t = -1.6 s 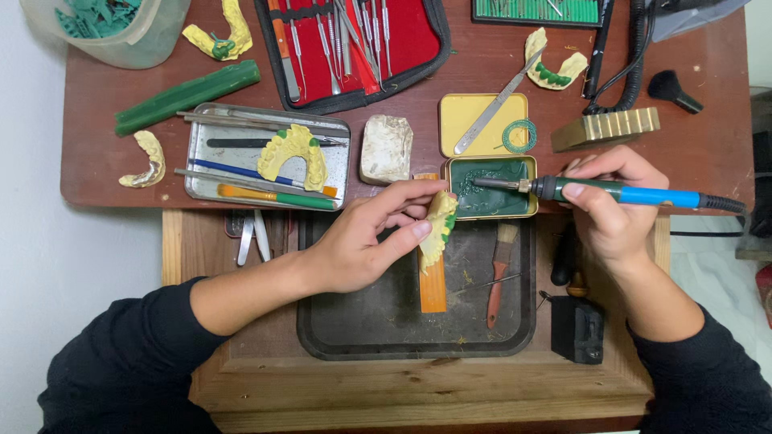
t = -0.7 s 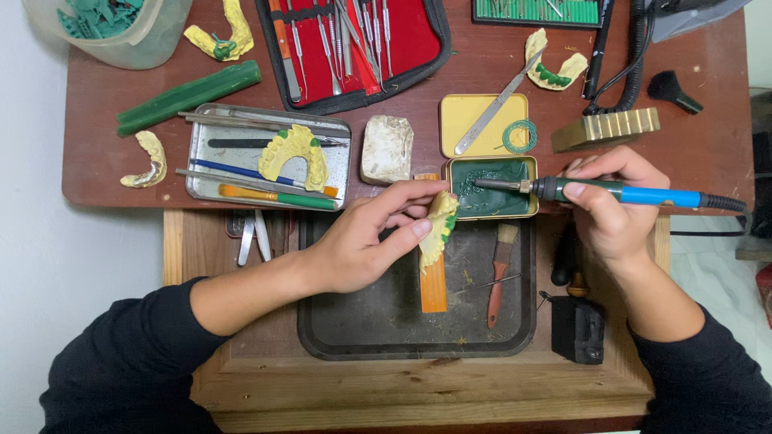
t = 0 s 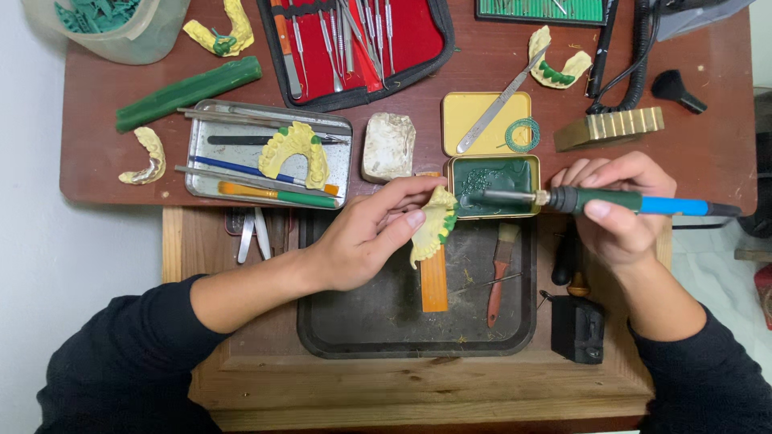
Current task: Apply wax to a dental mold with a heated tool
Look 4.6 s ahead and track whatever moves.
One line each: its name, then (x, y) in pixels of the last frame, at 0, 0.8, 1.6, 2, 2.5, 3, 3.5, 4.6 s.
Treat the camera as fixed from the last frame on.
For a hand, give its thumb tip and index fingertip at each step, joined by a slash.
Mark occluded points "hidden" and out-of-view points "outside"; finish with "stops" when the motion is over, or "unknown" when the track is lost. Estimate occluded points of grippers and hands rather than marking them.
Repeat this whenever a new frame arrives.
yellow dental mold with green wax: (434, 224) (429, 223) (429, 223) (429, 223) (429, 223) (428, 223) (429, 224) (427, 244)
blue and green soldering iron: (606, 201) (578, 229) (578, 230) (577, 230) (578, 228) (578, 229) (579, 228) (624, 192)
left hand: (418, 217)/(443, 182) (413, 205)/(438, 191) (414, 204)/(437, 189) (413, 205)/(435, 188) (415, 205)/(441, 191) (415, 206)/(441, 188) (415, 206)/(442, 187) (410, 261)/(441, 200)
right hand: (591, 207)/(594, 184) (555, 249)/(553, 218) (554, 248)/(553, 216) (553, 247)/(552, 217) (556, 249)/(554, 218) (554, 249)/(553, 218) (554, 246)/(553, 218) (626, 201)/(618, 179)

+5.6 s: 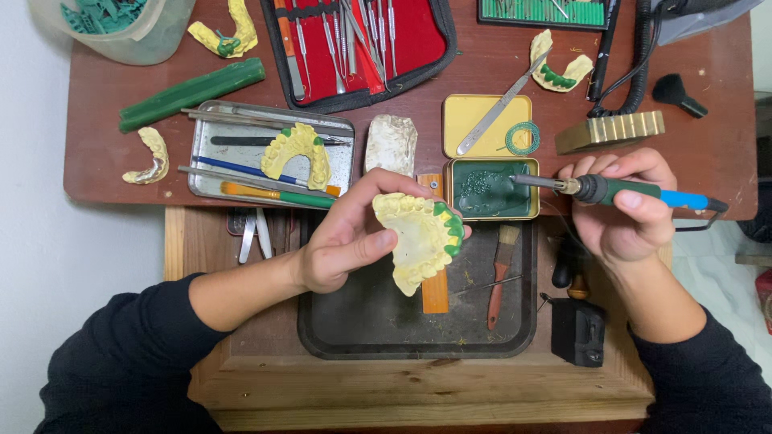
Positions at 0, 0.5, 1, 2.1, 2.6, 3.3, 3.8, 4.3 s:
yellow dental mold with green wax: (419, 239) (421, 238) (411, 239) (429, 259) (427, 259) (406, 253) (406, 256) (407, 260)
left hand: (395, 237)/(423, 196) (392, 234)/(422, 196) (384, 221)/(428, 208) (401, 250)/(432, 215) (412, 260)/(434, 224) (416, 246)/(413, 237) (416, 267)/(380, 252) (414, 271)/(381, 257)

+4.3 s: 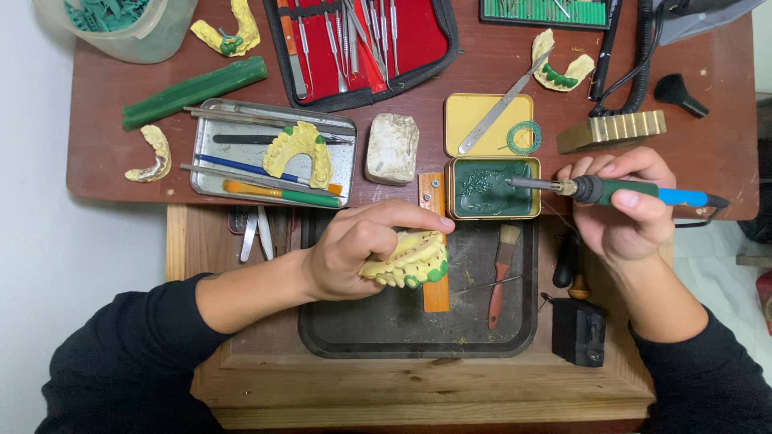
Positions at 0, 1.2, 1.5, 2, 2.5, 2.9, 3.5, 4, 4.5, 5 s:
yellow dental mold with green wax: (409, 258) (431, 271) (433, 273) (430, 272) (442, 272) (443, 277) (441, 268) (442, 244) (441, 236) (440, 237)
blue and green soldering iron: (618, 193) (619, 192) (617, 192) (619, 192) (617, 193) (617, 192) (615, 194) (602, 197) stops
left hand: (415, 270)/(383, 256) (411, 279)/(412, 292) (421, 288)/(421, 294) (421, 283)/(422, 282) (430, 285)/(438, 284) (428, 294)/(440, 282) (412, 299)/(443, 267) (427, 256)/(453, 222) (439, 258)/(455, 229) (438, 259)/(456, 216)
right hand: (617, 199)/(609, 177) (619, 200)/(609, 178) (619, 200)/(609, 178) (619, 198)/(609, 177) (618, 199)/(608, 178) (618, 199)/(608, 178) (612, 200)/(606, 176) (574, 190)/(583, 184) (571, 187)/(581, 183) (570, 186)/(580, 184)

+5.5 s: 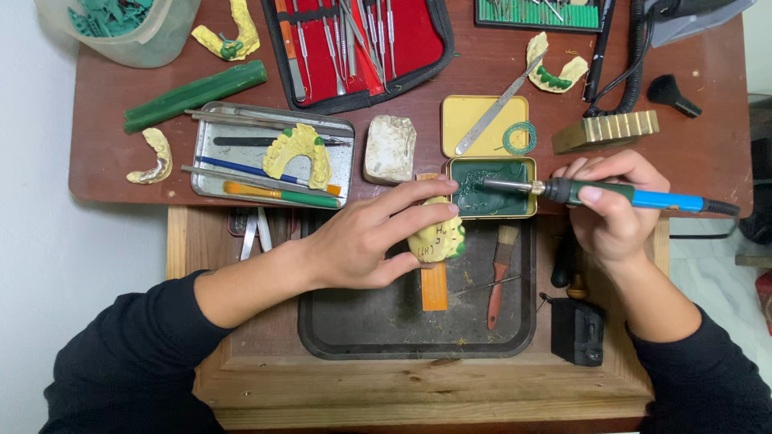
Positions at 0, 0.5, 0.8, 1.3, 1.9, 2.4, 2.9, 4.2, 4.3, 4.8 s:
blue and green soldering iron: (603, 195) (583, 216) stops
right hand: (585, 190)/(586, 181) (574, 233)/(568, 202) stops

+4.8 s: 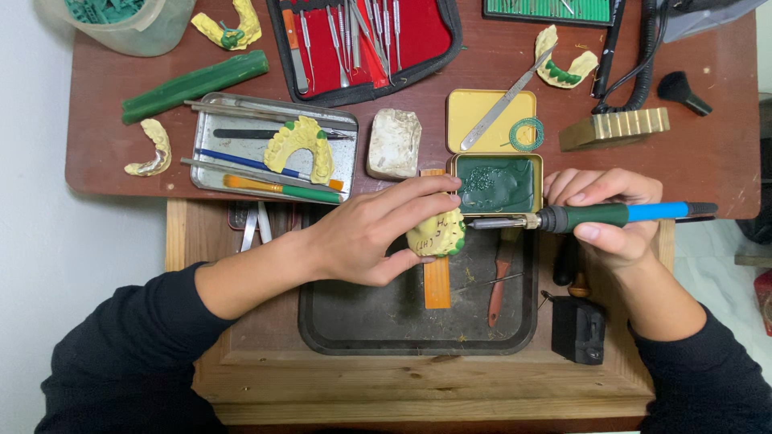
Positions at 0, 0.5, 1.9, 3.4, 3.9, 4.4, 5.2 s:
yellow dental mold with green wax: (437, 230) (436, 231) (449, 255) (438, 258) (432, 251) (422, 264) (416, 264)
blue and green soldering iron: (592, 216) (592, 216) (609, 201) stops
left hand: (429, 250)/(453, 204) (431, 250)/(454, 204) (436, 273)/(445, 273) (437, 281)/(449, 279) (416, 287)/(431, 237) (416, 322)/(429, 226) (388, 311)/(432, 220)
right hand: (581, 232)/(577, 203) (580, 231)/(576, 201) (611, 213)/(602, 187) stops

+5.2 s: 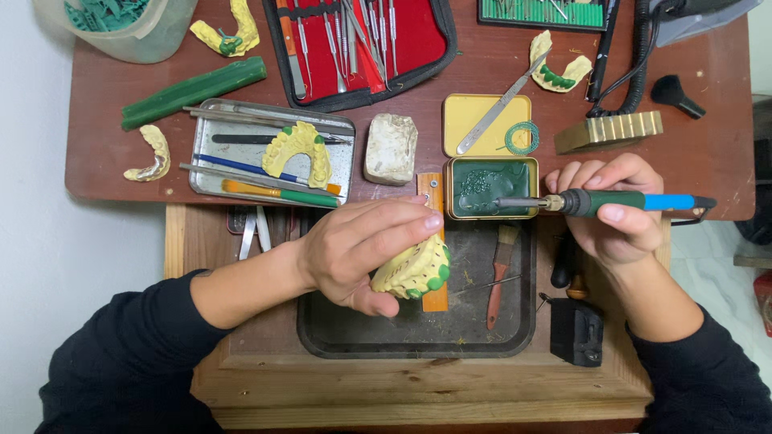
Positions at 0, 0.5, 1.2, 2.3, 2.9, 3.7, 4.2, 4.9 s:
yellow dental mold with green wax: (414, 266) (410, 251) (419, 243) (401, 228) (404, 234) (417, 224) (419, 224) (424, 219)
left hand: (386, 314)/(429, 223) (386, 291)/(427, 203) (421, 293)/(419, 221) (445, 269)/(379, 209) (440, 258)/(377, 234) (426, 241)/(399, 225) (428, 246)/(414, 208) (434, 244)/(421, 212)
right hand: (604, 212)/(595, 188) (605, 211)/(596, 187) (607, 210)/(597, 188) (607, 210)/(597, 186) (605, 210)/(596, 187) (582, 192)/(589, 185) (572, 193)/(579, 185) (572, 190)/(580, 185)

